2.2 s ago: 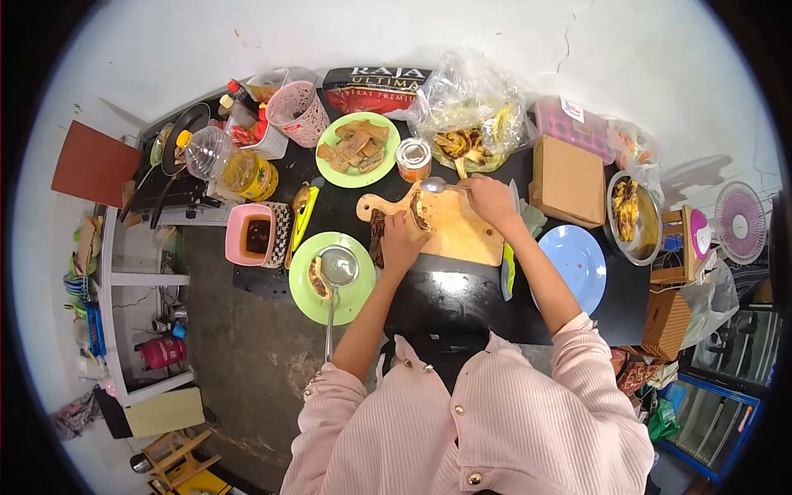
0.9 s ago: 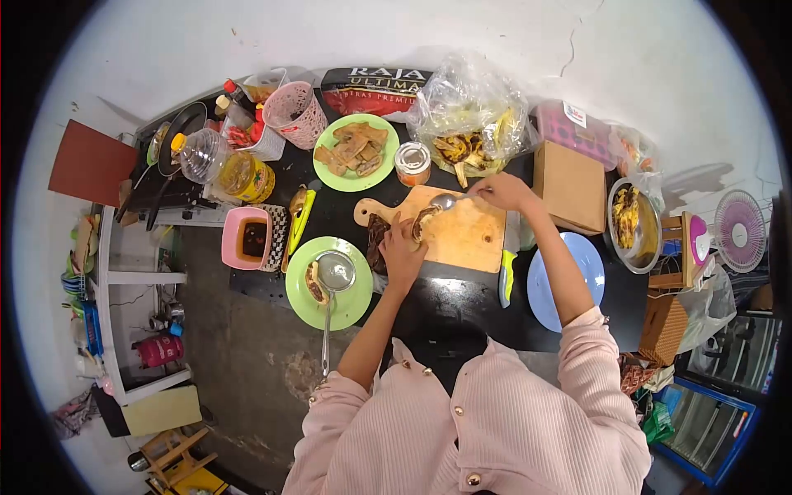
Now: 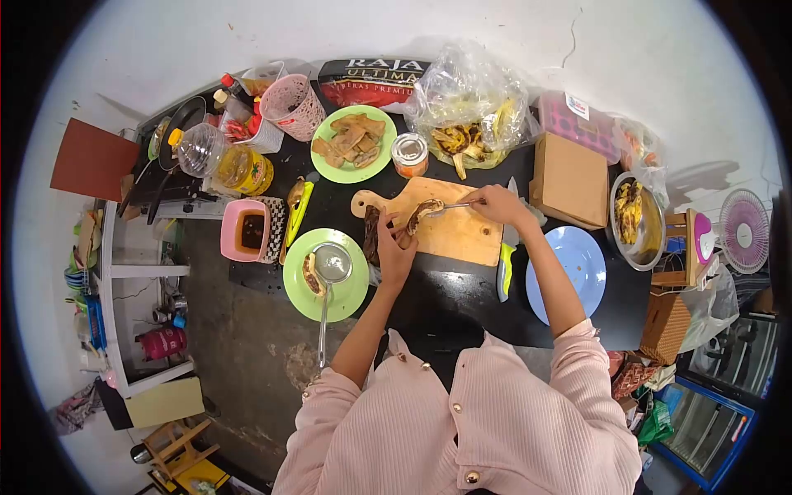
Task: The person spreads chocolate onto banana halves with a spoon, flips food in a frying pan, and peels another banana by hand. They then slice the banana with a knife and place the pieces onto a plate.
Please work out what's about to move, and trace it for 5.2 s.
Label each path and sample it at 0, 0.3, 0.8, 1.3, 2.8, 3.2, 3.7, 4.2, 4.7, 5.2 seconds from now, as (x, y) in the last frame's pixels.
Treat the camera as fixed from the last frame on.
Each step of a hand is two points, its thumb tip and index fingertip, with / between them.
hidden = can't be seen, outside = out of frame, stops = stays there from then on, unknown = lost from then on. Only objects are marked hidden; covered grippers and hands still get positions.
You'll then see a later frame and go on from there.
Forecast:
metal spoon: (448, 207) (446, 212) (431, 214) (368, 262) (366, 267) (360, 254) (327, 255) (484, 230) (500, 239) (493, 247)
small metal mesh skimmer: (328, 283) (328, 283) (328, 283) (328, 283) (314, 281) (284, 265) (278, 257) (416, 225) (449, 213) (450, 220)
chocolate-covered banana half: (421, 212) (418, 211) (406, 209) (346, 263) (330, 275) stops
left hand: (418, 238)/(387, 208) (414, 238)/(390, 207) (401, 241)/(366, 210) (347, 293)/(308, 275) (322, 337)/(323, 322) (308, 331)/(301, 313) (292, 324)/(297, 303) (399, 292)/(403, 277) (423, 281)/(428, 245) (428, 298)/(411, 267)
right hand: (474, 205)/(463, 203) (475, 210)/(463, 206) (467, 212)/(454, 208) (396, 257)/(387, 255) (394, 265)/(390, 260) (391, 258)/(388, 251) (355, 265)/(343, 254) (501, 270)/(498, 253) (513, 283)/(512, 268) (502, 286)/(503, 265)

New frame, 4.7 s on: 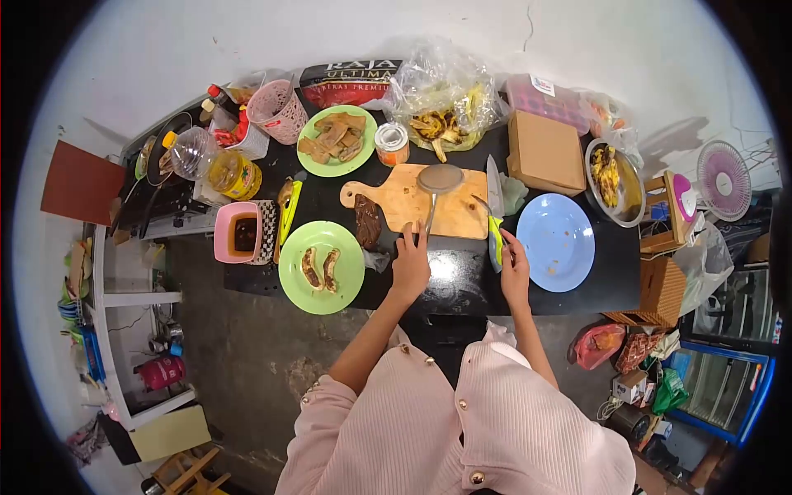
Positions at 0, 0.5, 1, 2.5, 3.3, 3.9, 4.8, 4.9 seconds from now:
metal spoon: (486, 208) (481, 217) (411, 231) (346, 266) (334, 253) (333, 258) (147, 168) (165, 154)
light green plate: (322, 267) (322, 267) (322, 267) (315, 251) (313, 253) (311, 252) (304, 222) (304, 222)
left hand: (418, 259)/(418, 222) (425, 272)/(405, 242) (303, 303)/(268, 290) (294, 283)/(292, 274) (298, 287)/(298, 281) (298, 287)/(298, 281) (233, 345)/(236, 342) (226, 354)/(230, 352)
right hand: (505, 248)/(502, 234) (495, 253)/(493, 233) (433, 269)/(429, 249) (365, 293)/(366, 282) (351, 273)/(350, 265) (357, 286)/(352, 273) (157, 168)/(161, 163) (171, 151)/(176, 146)

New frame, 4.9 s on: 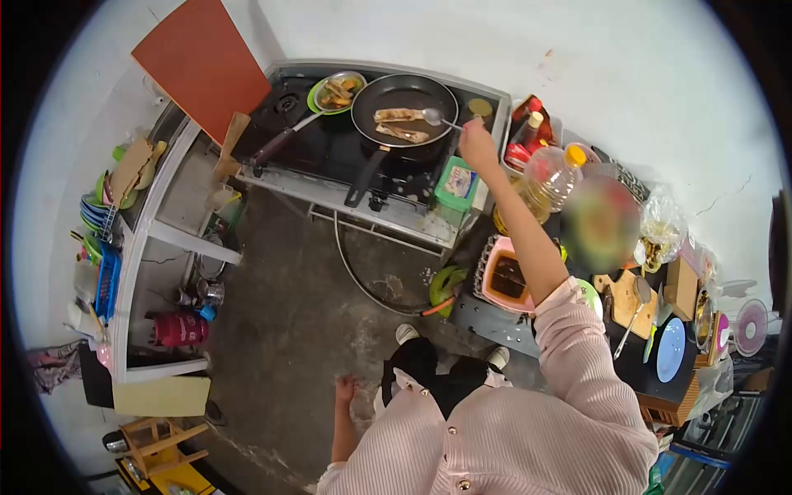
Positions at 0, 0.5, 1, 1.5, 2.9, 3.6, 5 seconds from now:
metal spoon: (443, 121) (441, 126) (440, 123) (440, 124) (430, 122) stops
right hand: (462, 127)/(468, 126) (461, 124)/(467, 133) (460, 122)/(466, 124) (462, 120)/(469, 122) (450, 127)/(454, 123) (446, 145)/(444, 140) (463, 125)/(476, 120)

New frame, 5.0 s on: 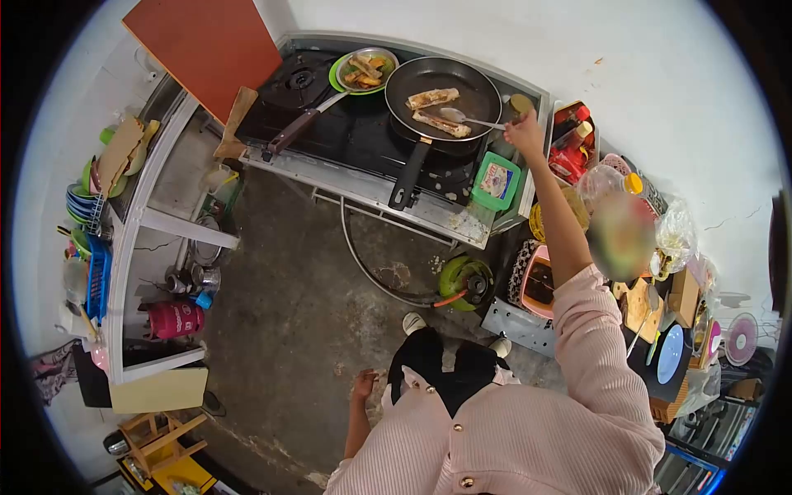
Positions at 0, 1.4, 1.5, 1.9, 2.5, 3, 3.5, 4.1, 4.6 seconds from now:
metal spoon: (467, 119) (479, 130) (478, 129) (486, 112) (515, 166) (631, 333) (619, 316) (632, 325) (628, 320)
left hand: (372, 371)/(372, 366) (376, 368)/(374, 365) (375, 369)/(374, 367) (376, 365)/(376, 363) (397, 343)/(397, 337) (472, 352)/(475, 346) (487, 377)/(491, 370) (495, 366)/(498, 360) (486, 370)/(487, 362)
right hand: (506, 122)/(520, 118) (503, 154)/(504, 152) (503, 155)/(504, 153) (514, 139)/(520, 138) (557, 232)/(548, 229) (626, 369)/(624, 367) (622, 352)/(618, 350) (626, 358)/(624, 358) (622, 351)/(625, 353)

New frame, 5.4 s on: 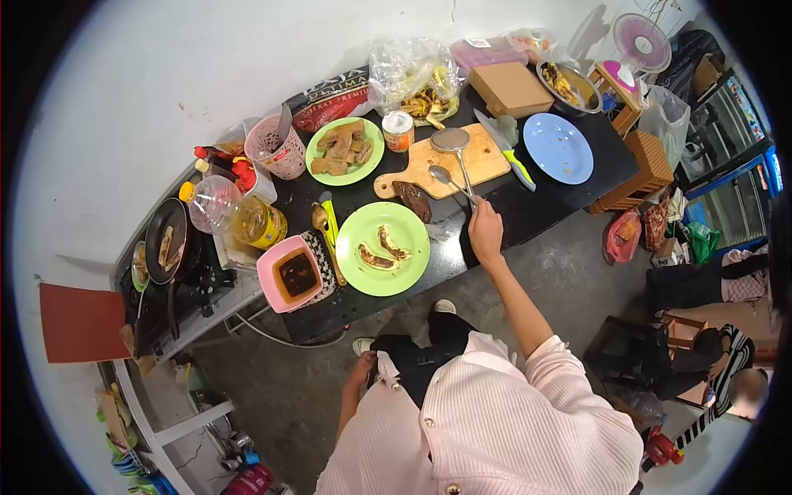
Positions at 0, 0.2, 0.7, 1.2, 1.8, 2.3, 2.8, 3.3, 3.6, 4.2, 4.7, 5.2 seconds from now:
metal spoon: (450, 182) (441, 189) (437, 193) (417, 239) (415, 245) stops
small metal mesh skimmer: (459, 156) (459, 156) (459, 156) (459, 156) (459, 156) (457, 155) (399, 144) (174, 248) (174, 240) (176, 250) (164, 259) (150, 273)
fried spring roll: (174, 257) (174, 257) (174, 257) (174, 257) (174, 257) (174, 257) (174, 257) (174, 257) (174, 257) (174, 257) (174, 257) (159, 280)
left hand: (377, 357)/(377, 349) (376, 359)/(376, 352) (379, 358)/(379, 349) (375, 361)/(375, 350) (379, 340)/(375, 329) (394, 335)/(391, 322) (307, 386)/(301, 374) (219, 393)/(214, 384) (201, 378)/(198, 368) (168, 351)/(168, 338) (170, 346)/(172, 330) (175, 349)/(178, 332)
right hand: (477, 210)/(476, 199) (470, 211)/(469, 201) (469, 214)/(467, 206) (453, 258)/(444, 245) (450, 270)/(448, 251) (465, 208)/(473, 194) (386, 265)/(385, 239) (193, 291)/(193, 281) (179, 254)/(181, 247) (175, 252)/(183, 246) (161, 270)/(168, 263) (151, 291)/(151, 286)

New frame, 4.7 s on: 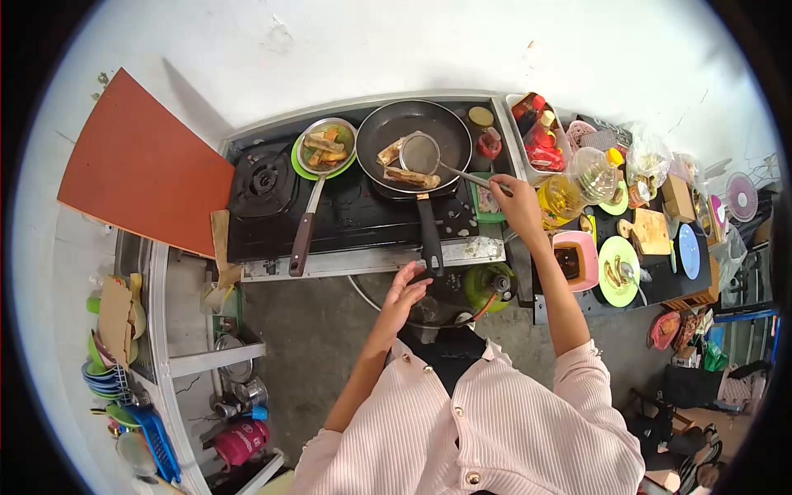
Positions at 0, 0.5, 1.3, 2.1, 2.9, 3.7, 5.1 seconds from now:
small metal mesh skimmer: (442, 166) (434, 171) (441, 174) (452, 137) (420, 148) (431, 124) (419, 122)
left hand: (420, 283)/(415, 261) (431, 290)/(425, 266) (431, 289)/(426, 267) (429, 290)/(427, 268) (432, 297)/(429, 271) (433, 301)/(428, 272) (437, 303)/(429, 271)
right hand: (492, 184)/(492, 181) (481, 200)/(482, 194) (491, 204)/(492, 199) (491, 144)/(492, 144) (469, 150)/(467, 145) (475, 121)/(477, 123) (463, 141)/(459, 134)

